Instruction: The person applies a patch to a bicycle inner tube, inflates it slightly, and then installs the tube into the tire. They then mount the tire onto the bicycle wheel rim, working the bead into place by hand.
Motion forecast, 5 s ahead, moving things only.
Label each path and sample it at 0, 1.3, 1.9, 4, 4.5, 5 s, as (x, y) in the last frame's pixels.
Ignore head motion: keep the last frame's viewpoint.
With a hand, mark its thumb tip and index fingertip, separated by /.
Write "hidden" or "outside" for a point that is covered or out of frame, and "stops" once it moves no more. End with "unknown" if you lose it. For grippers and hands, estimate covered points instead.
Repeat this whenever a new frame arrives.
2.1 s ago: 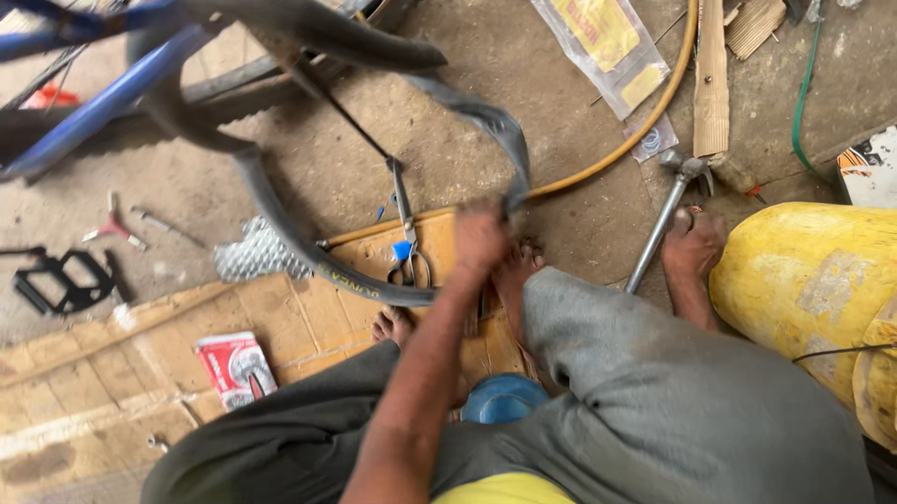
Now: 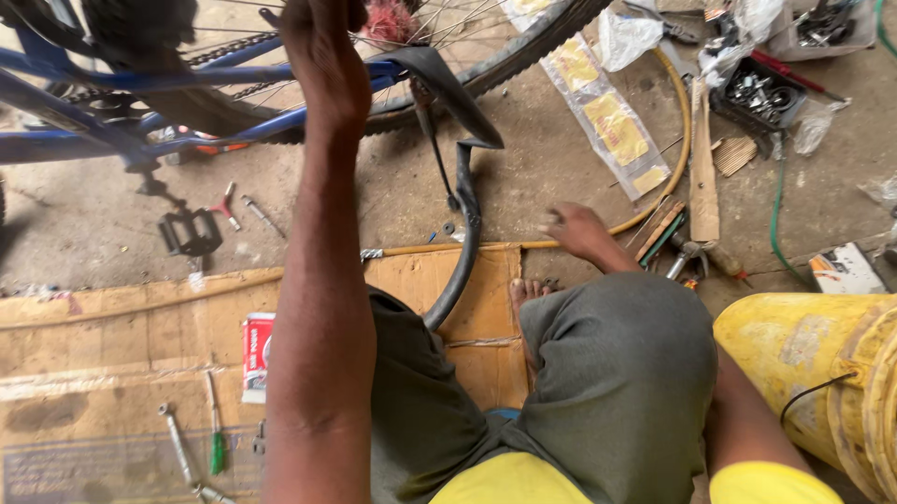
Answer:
black rubber inner tube: (468, 210) (468, 210) (468, 210) (468, 210) (502, 238) (458, 221)
blue bicycle: (210, 84) hidden (242, 144) hidden hidden hidden
right hand: (542, 229)/(552, 213) (616, 111)/(615, 108) (543, 119)/(545, 91) (438, 255)/(452, 256) (453, 252)/(458, 237) (500, 219)/(501, 206)

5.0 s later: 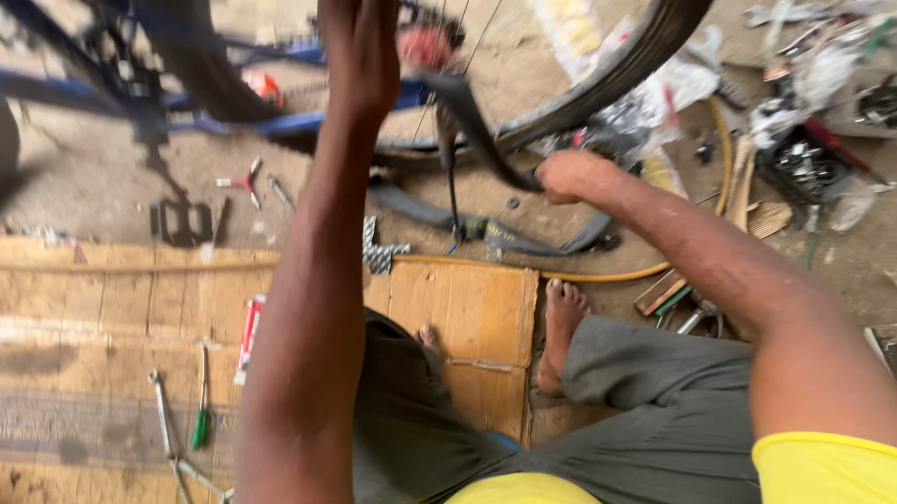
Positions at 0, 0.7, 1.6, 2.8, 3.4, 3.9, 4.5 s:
black rubber inner tube: (512, 189) (531, 181) stops
blue bicycle: hidden (286, 30) (263, 39) outside (307, 22) (300, 15) (321, 38)
bicycle rear wheel with knobby tire: (428, 49) (448, 64) (417, 41) (440, 20) (423, 43) (450, 42) (487, 32)
right hand: (548, 198)/(550, 186) (519, 144)/(506, 127) (612, 97)/(615, 93) (542, 120)/(547, 119) (553, 118)/(556, 120) (559, 135)/(561, 132) (626, 116)/(630, 118)

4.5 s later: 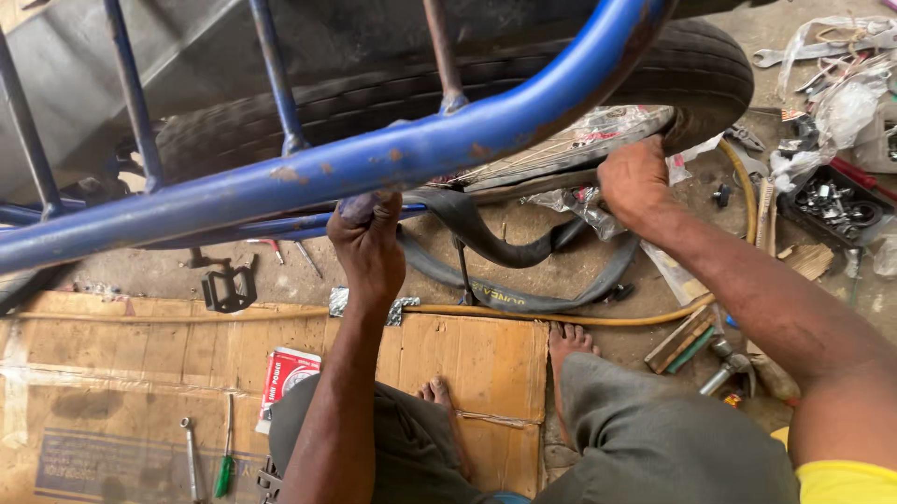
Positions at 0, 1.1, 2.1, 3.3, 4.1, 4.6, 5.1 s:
blue bicycle: (294, 168) (316, 178) (325, 209) (326, 236) (341, 226) (351, 179) (353, 216)
bicycle rear wheel with knobby tire: (462, 126) (495, 147) (459, 166) (446, 183) (454, 167) (440, 140) (456, 150)
left hand: (391, 192)/(401, 195) (392, 201)/(394, 205) (411, 220)/(412, 240) (404, 244)/(405, 227) (412, 232)/(413, 219) (407, 208)/(407, 196) (413, 214)/(413, 205)
right hand: (608, 186)/(612, 187) (542, 203)/(547, 204) (617, 182)/(620, 181) (552, 196)/(553, 196) (563, 203)/(563, 199) (567, 188)/(567, 180) (590, 168)/(583, 162)

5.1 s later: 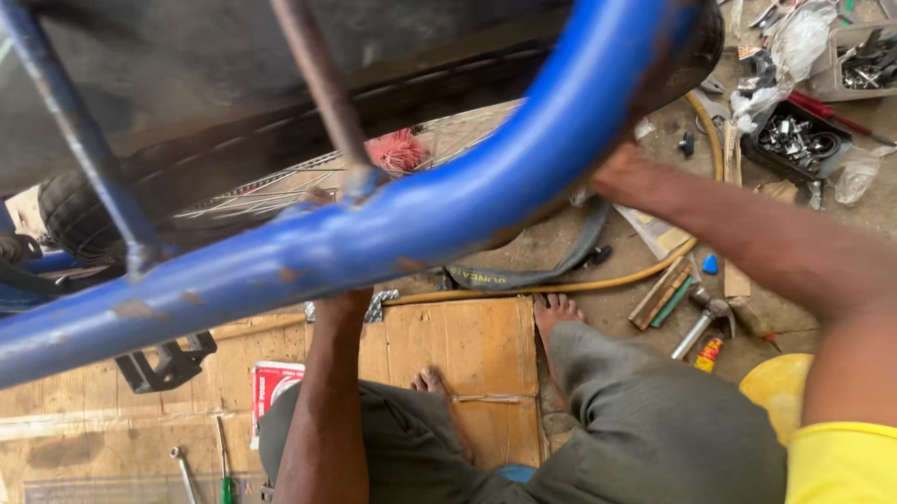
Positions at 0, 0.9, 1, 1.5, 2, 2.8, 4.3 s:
blue bicycle: (294, 231) (284, 228) (281, 205) (262, 211) (279, 254) (286, 256) (225, 230)
bicycle rear wheel with knobby tire: (399, 140) (384, 125) (353, 111) (312, 112) (407, 125) (423, 141) (366, 113)
left hand: (359, 222)/(358, 212) (352, 226)/(352, 221) (350, 222)/(351, 218) (345, 217)/(356, 228) (366, 243)/(363, 223) (353, 216)/(355, 220) (354, 219)/(361, 209)
right hand: (541, 144)/(533, 138) (504, 174)/(505, 170) (496, 173)/(495, 166) (512, 157)/(498, 136) (494, 171)/(494, 165) (540, 167)/(547, 168) (523, 158)/(526, 154)

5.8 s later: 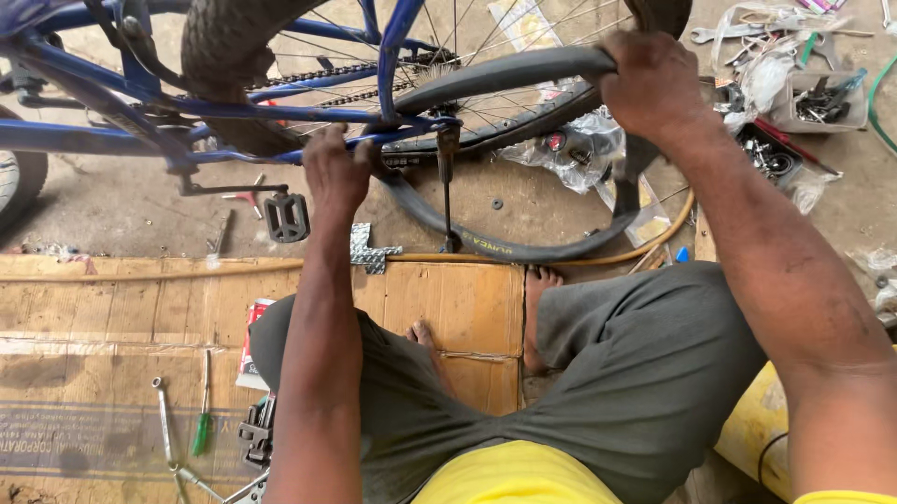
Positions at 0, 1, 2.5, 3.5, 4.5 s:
black rubber inner tube: (519, 70) (422, 67) (218, 179) (363, 141) (470, 121)
left hand: (364, 143)/(346, 133) (279, 151)/(241, 145) (32, 268)/outside (124, 155)/(90, 159) (498, 177)/(496, 174)
right hand: (600, 71)/(596, 58) (494, 62)/(504, 80) (420, 123)/(445, 120) (506, 135)/(524, 110) (561, 132)/(566, 131)

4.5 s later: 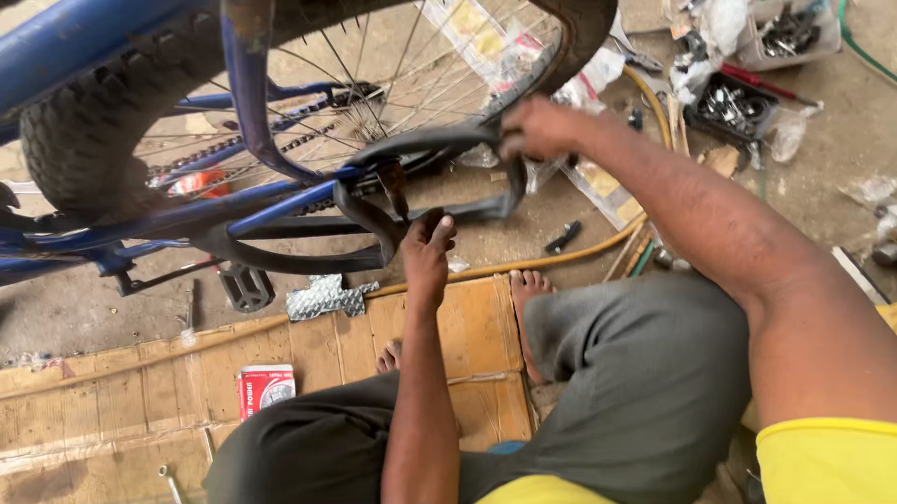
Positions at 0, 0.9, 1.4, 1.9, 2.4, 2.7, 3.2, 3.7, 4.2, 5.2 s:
black rubber inner tube: (399, 175) (401, 149) (401, 149) (401, 149) (372, 160) (357, 151) (333, 175) (313, 176) (375, 132) (442, 55)
blue bicycle: (210, 175) (170, 183) (171, 169) (166, 170) (173, 187) (200, 174) stops
bicycle rear wheel with knobby tire: (350, 91) (308, 92) (325, 88) (322, 82) (317, 95) (317, 95) (317, 95) (317, 95) (317, 95) (365, 77)
left hand: (447, 219)/(446, 211) (277, 176)/(256, 158) (251, 138)/(215, 115) (209, 137)/(216, 114) (273, 175)/(234, 156) (336, 203)/(314, 198) (380, 199)/(379, 194) (283, 210)/(243, 203) (416, 192)/(421, 195) (525, 125)/(507, 96)
right hand: (507, 153)/(513, 148) (506, 122)/(520, 92) (506, 92)/(519, 81) (516, 36)/outside (428, 171)/(440, 137) (415, 116)/(426, 134) (424, 139)/(418, 123) (427, 86)/(428, 102) (555, 34)/(537, 17) (573, 25)/(575, 3)

